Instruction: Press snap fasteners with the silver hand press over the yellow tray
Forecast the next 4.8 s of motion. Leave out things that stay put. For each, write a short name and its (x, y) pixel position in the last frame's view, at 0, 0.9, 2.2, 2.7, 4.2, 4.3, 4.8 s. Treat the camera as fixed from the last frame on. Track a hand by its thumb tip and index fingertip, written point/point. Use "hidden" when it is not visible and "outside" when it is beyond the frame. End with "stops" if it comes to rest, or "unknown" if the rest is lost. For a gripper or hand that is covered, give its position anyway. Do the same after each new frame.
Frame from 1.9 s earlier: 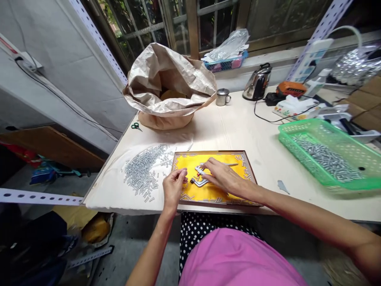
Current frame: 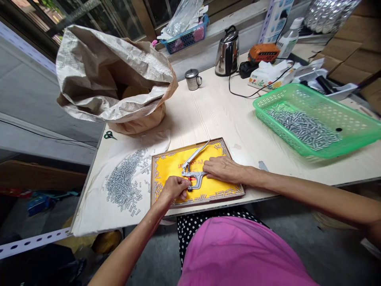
silver hand press pliers: (193, 170) (195, 172) (197, 168) (189, 176) (200, 173) (199, 174) (194, 172)
small metal fastener: hidden hidden hidden hidden hidden (138, 174) (135, 188)
left hand: (195, 181)/(189, 189) (192, 184)/(188, 190) (198, 175)/(195, 172) (183, 163)/(184, 162) (138, 176)/(141, 177) (139, 175)/(141, 176) (136, 189)/(139, 185)
right hand: (207, 176)/(206, 173) (207, 176)/(196, 159) (206, 167)/(205, 168) (204, 174)/(202, 176) (215, 176)/(220, 178) (206, 175)/(210, 174) (133, 183)/(137, 184)

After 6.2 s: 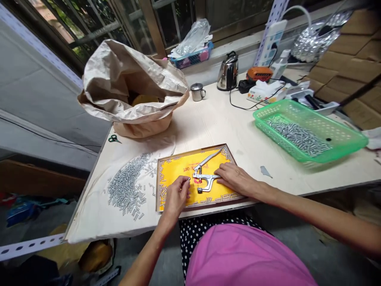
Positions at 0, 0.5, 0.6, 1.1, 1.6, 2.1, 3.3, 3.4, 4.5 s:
silver hand press pliers: (204, 173) (204, 172) (204, 171) (201, 171) (200, 174) (202, 176) (206, 177) (206, 175) (196, 179)
small metal fastener: (189, 180) (198, 178) (199, 178) (200, 181) (199, 185) (199, 187) hidden hidden hidden
left hand: (192, 182)/(190, 182) (200, 176)/(193, 176) (200, 176)/(194, 178) (203, 180)/(199, 183) (204, 184)/(196, 193) (203, 186)/(199, 192) (209, 181)/(208, 164) (206, 182)/(206, 164) (195, 159)/(197, 155)
right hand: (218, 179)/(218, 177) (215, 177)/(217, 177) (217, 176)/(216, 177) (218, 175)/(214, 176) (214, 174)/(212, 176) (212, 181)/(201, 160) (215, 177)/(203, 161) (217, 175)/(209, 161) (213, 171)/(211, 173)

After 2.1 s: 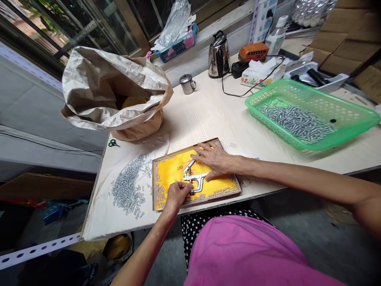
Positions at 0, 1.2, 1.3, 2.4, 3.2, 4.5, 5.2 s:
small metal fastener: hidden hidden hidden hidden hidden (168, 184) (188, 185)
left hand: (195, 185)/(191, 191) (201, 179)/(199, 162) (198, 180)/(197, 162) (185, 158)/(187, 154) (151, 178)/(154, 180) (169, 184)/(168, 184) (189, 186)/(188, 193)
right hand: (204, 178)/(192, 158) (206, 175)/(192, 161) (208, 173)/(199, 159) (203, 169)/(203, 170) (212, 171)/(213, 173) (210, 171)/(209, 174) (206, 173)/(206, 175)

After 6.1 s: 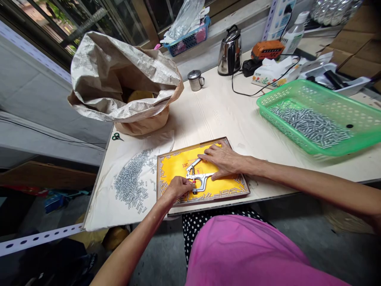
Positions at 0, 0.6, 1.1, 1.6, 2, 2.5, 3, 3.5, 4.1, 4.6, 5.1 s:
silver hand press pliers: (198, 173) (203, 174) (203, 162) (191, 170) (188, 165) (196, 166) (199, 169) (204, 168) (204, 169) (198, 170) (198, 170)
small metal fastener: hidden hidden hidden hidden hidden hidden (160, 149) (195, 178) (200, 182) (195, 183) (195, 182)
left hand: (199, 185)/(190, 191) (207, 175)/(205, 163) (201, 166)/(203, 162) (195, 153)/(197, 152) unknown
right hand: (210, 177)/(200, 157) (207, 176)/(198, 158) (211, 159)/(211, 161) (207, 166)/(203, 166) (211, 167)/(214, 170) (219, 173)/(218, 174) (220, 172)/(222, 177) (225, 171)/(226, 176) (225, 173)/(225, 176) (218, 169)/(216, 173) (218, 169)/(216, 171)

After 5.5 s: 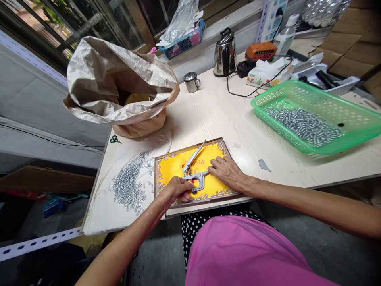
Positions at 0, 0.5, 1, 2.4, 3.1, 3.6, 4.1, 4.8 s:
small metal fastener: hidden hidden hidden hidden hidden (181, 179) (190, 184) (191, 190)
left hand: (198, 186)/(192, 191) (200, 188)/(193, 193) (205, 180)/(201, 165) (147, 166)/(149, 166) (146, 177)/(150, 179) (181, 181)/(181, 182) (191, 184)/(190, 189) (193, 192)/(189, 196)
right hand: (213, 170)/(213, 172) (209, 178)/(201, 159) (206, 176)/(198, 163) (212, 149)/(215, 152) (214, 158)/(217, 161) (209, 155)/(214, 157) (208, 152)/(212, 153) (207, 157)/(207, 157)

